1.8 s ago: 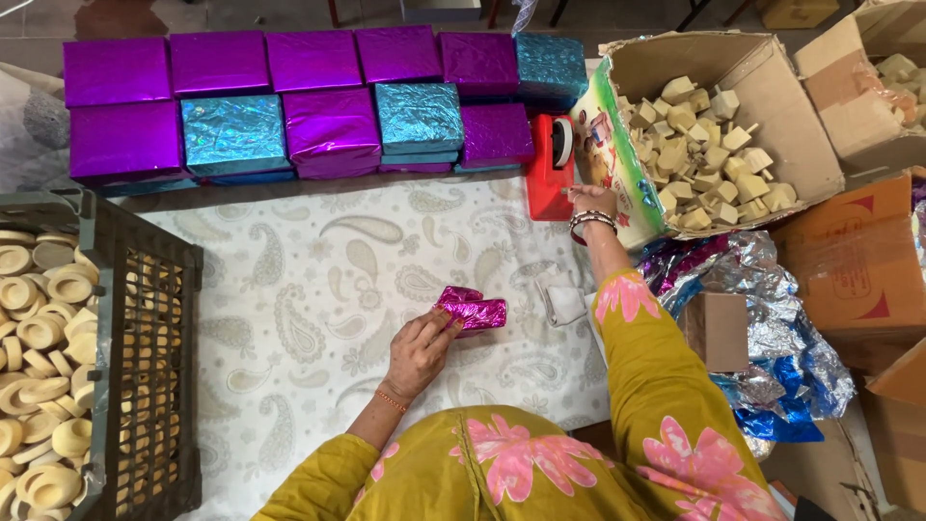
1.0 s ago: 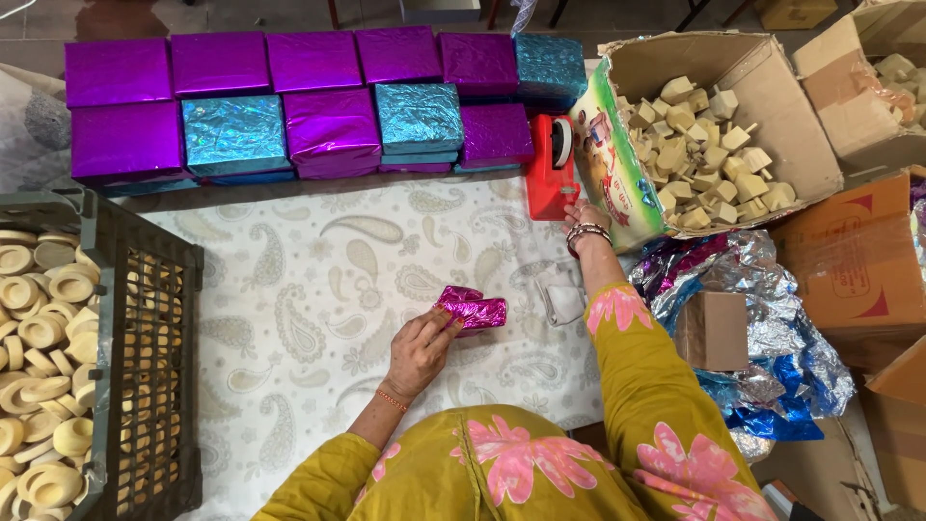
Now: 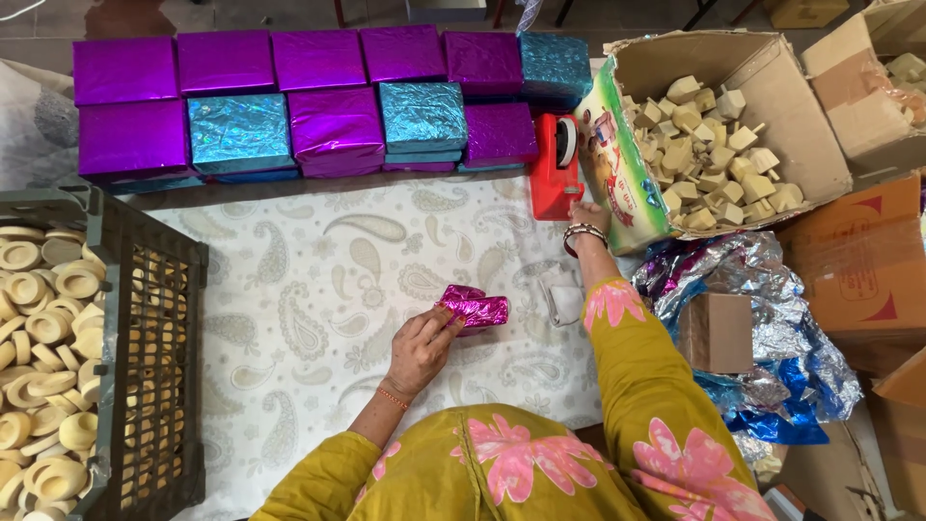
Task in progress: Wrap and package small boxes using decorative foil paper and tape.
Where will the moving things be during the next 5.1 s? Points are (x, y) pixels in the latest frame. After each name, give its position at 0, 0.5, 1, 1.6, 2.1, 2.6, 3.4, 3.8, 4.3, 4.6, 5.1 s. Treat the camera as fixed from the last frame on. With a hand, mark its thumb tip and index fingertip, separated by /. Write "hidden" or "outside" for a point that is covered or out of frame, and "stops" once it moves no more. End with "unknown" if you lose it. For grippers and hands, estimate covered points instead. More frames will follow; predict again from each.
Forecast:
small box in magenta foil: (473, 308) (470, 307) (466, 310) (460, 312) (458, 313) (458, 312) (462, 312) (459, 317) (458, 320) (445, 312) (453, 287)
left hand: (445, 332)/(461, 319) (445, 335)/(459, 319) (443, 343)/(457, 326) (441, 349)/(455, 334) (442, 349)/(454, 337) (437, 344)/(449, 326) (442, 338)/(448, 320) (443, 336)/(449, 317) (452, 346)/(428, 292) (436, 331)/(423, 303) (416, 315)/(411, 296)
right hand: (572, 199)/(572, 203) (555, 248)/(555, 252) (480, 320)/(479, 326) (470, 323)/(470, 331) (466, 328)/(473, 340) (463, 326)/(470, 334) (468, 328)/(473, 328) (479, 341)/(484, 340) (482, 352)/(487, 352) (488, 348)/(492, 344) (468, 340)/(464, 325)

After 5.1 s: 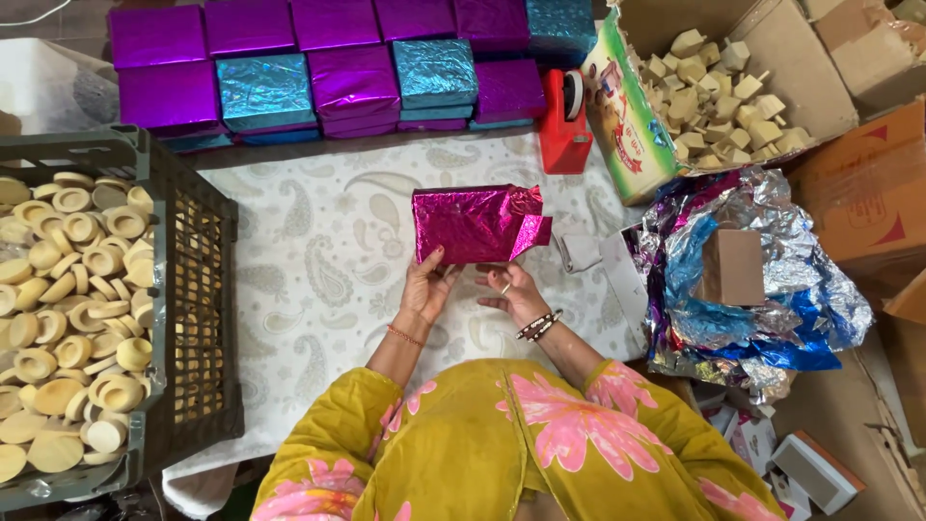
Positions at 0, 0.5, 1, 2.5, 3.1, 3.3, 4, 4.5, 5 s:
small box in magenta foil: (475, 224) (479, 236) (482, 256) stops
left hand: (440, 249)/(435, 235) (444, 276)/(431, 249) (470, 292)/(453, 238) (474, 255)/(469, 230) (439, 256)/(444, 220) (471, 298)/(464, 234) (475, 266)/(470, 245) stops
right hand: (491, 274)/(486, 264) (499, 269)/(511, 245) (512, 276)/(511, 243) (495, 285)/(500, 244) (492, 285)/(498, 247) (493, 284)/(497, 245) (491, 264)/(493, 254) (510, 274)/(519, 266) (486, 284)/(483, 256)

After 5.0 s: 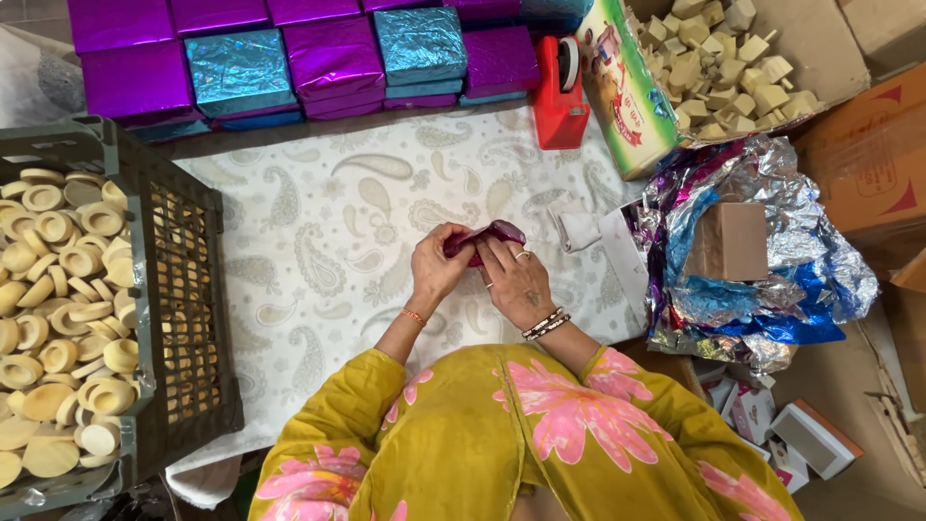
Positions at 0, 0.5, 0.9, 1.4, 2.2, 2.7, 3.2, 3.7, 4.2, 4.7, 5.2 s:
left hand: (470, 246)/(463, 233) (472, 228)/(475, 223) (474, 236)/(478, 223) (477, 253)/(453, 214) (473, 245)/(466, 230) stops
right hand: (485, 269)/(481, 240) (479, 277)/(477, 244) (476, 275)/(480, 248) (476, 270)/(480, 232) (494, 247)/(525, 225) (512, 236)/(516, 231) (506, 254)/(527, 243) (496, 252)/(501, 248) (489, 257)/(489, 249) (493, 263)/(494, 250) (506, 244)/(503, 218)

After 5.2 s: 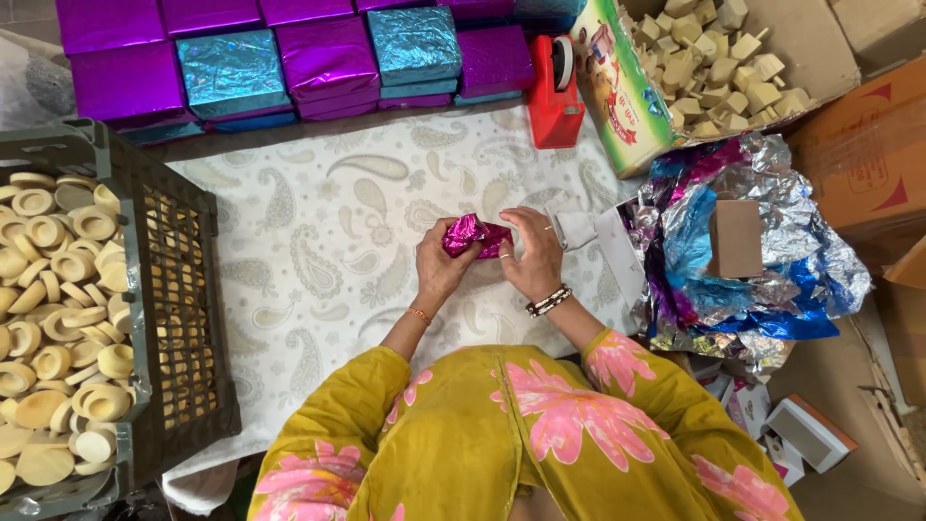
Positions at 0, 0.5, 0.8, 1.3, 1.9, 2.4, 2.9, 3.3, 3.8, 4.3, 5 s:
left hand: (479, 245)/(463, 223) (481, 244)/(464, 224) (481, 243)/(463, 223) (474, 250)/(438, 215) (459, 221)/(459, 216) (457, 250)/(442, 244) (463, 247)/(451, 236) (458, 242)/(454, 234) (470, 240)/(470, 233) (474, 244)/(471, 230) (461, 240)/(445, 190)
right hand: (506, 241)/(503, 216) (510, 221)/(512, 208) (496, 243)/(501, 213) (492, 237)/(487, 222) (494, 239)/(489, 224) (495, 238)/(491, 223) (493, 238)/(489, 224) (489, 238)/(485, 226) stops

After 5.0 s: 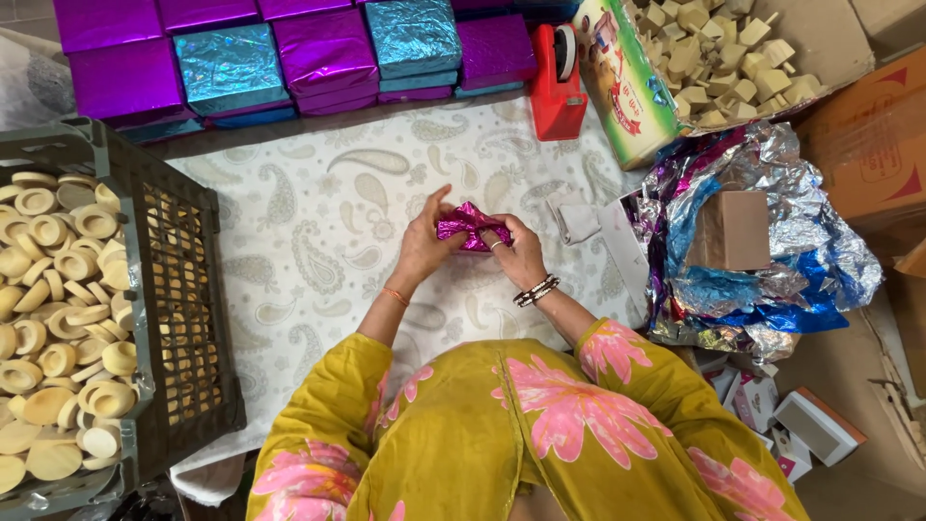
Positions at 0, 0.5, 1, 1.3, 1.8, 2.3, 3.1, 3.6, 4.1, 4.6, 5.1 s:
left hand: (461, 234)/(444, 184) (469, 241)/(472, 224) (465, 241)/(473, 223) (463, 244)/(473, 226) (463, 244)/(472, 229) (465, 241)/(468, 225) (463, 243)/(468, 239) (462, 238)/(462, 232) (462, 240)/(461, 223) (464, 239)/(462, 229) (465, 233)/(461, 218)

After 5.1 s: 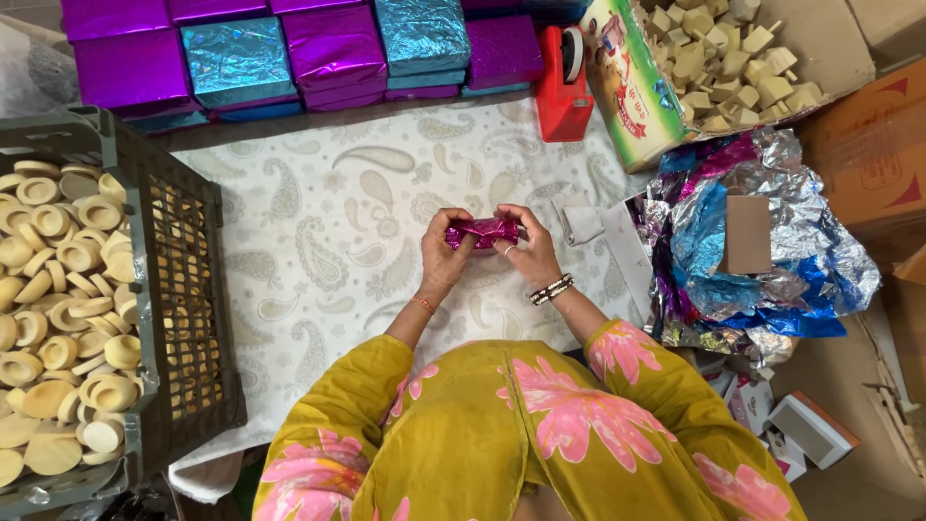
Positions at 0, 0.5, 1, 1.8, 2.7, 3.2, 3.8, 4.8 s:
right hand: (498, 244)/(498, 209) (499, 236)/(496, 212) (506, 238)/(496, 221) (507, 236)/(496, 222) (511, 234)/(502, 221) (513, 234)/(503, 222) (509, 234)/(503, 222) (514, 233)/(510, 227)

